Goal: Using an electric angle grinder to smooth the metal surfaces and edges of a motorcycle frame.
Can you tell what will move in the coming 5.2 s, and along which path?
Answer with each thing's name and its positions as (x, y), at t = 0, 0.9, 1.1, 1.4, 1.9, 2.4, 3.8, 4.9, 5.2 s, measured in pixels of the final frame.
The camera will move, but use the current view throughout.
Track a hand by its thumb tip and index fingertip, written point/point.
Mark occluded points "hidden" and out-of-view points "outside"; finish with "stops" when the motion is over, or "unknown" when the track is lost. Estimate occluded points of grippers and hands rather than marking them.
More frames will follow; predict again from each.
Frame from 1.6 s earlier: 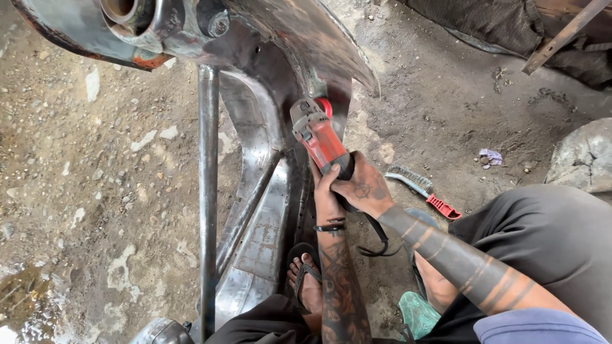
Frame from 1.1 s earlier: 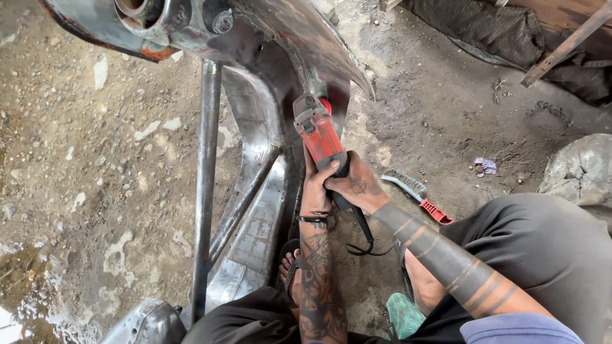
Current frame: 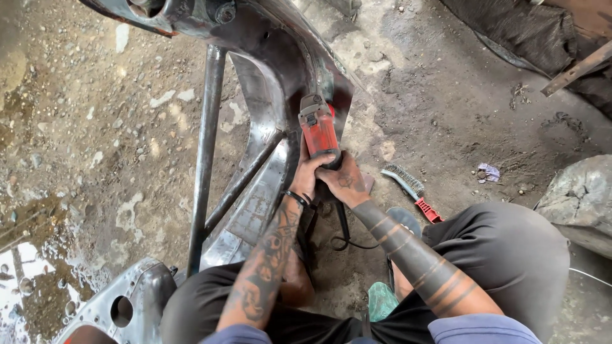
left hand: (332, 153)/(307, 128) (340, 154)/(313, 127) (343, 153)/(313, 125) (344, 160)/(311, 133) (341, 155)/(309, 129) (347, 154)/(318, 128) (333, 150)/(316, 126) (316, 142)/(308, 117) (343, 153)/(313, 123)

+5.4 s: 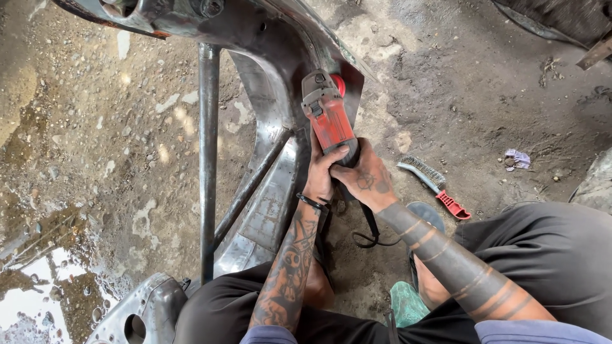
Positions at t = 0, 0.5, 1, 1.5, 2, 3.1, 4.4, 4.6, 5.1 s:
left hand: (341, 136)/(317, 109) (347, 139)/(324, 110) (343, 137)/(317, 111) (350, 142)/(323, 113) (359, 149)/(325, 117) (345, 146)/(315, 115) (352, 143)/(317, 109) (347, 136)/(319, 104) (347, 142)/(322, 108)

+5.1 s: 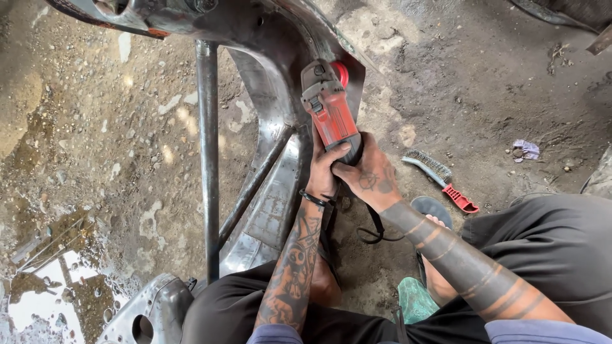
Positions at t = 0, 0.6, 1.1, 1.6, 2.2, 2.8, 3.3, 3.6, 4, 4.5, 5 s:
left hand: (349, 139)/(323, 105) (358, 147)/(319, 111) (361, 144)/(328, 108) (346, 139)/(318, 106) (349, 140)/(319, 106) (344, 143)/(319, 112) (339, 140)/(316, 109) stops

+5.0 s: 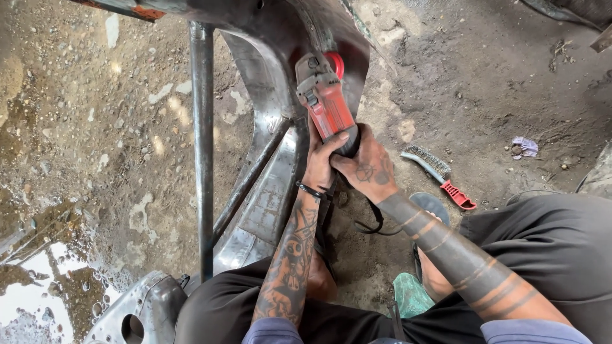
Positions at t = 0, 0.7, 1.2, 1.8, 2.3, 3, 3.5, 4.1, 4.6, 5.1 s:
left hand: (344, 134)/(324, 100) (347, 135)/(326, 100) (348, 133)/(326, 97) (348, 128)/(321, 92) (345, 126)/(318, 90) (350, 130)/(308, 97) (353, 129)/(312, 97) (358, 126)/(316, 99) (359, 132)/(320, 100) (360, 135)/(322, 103)

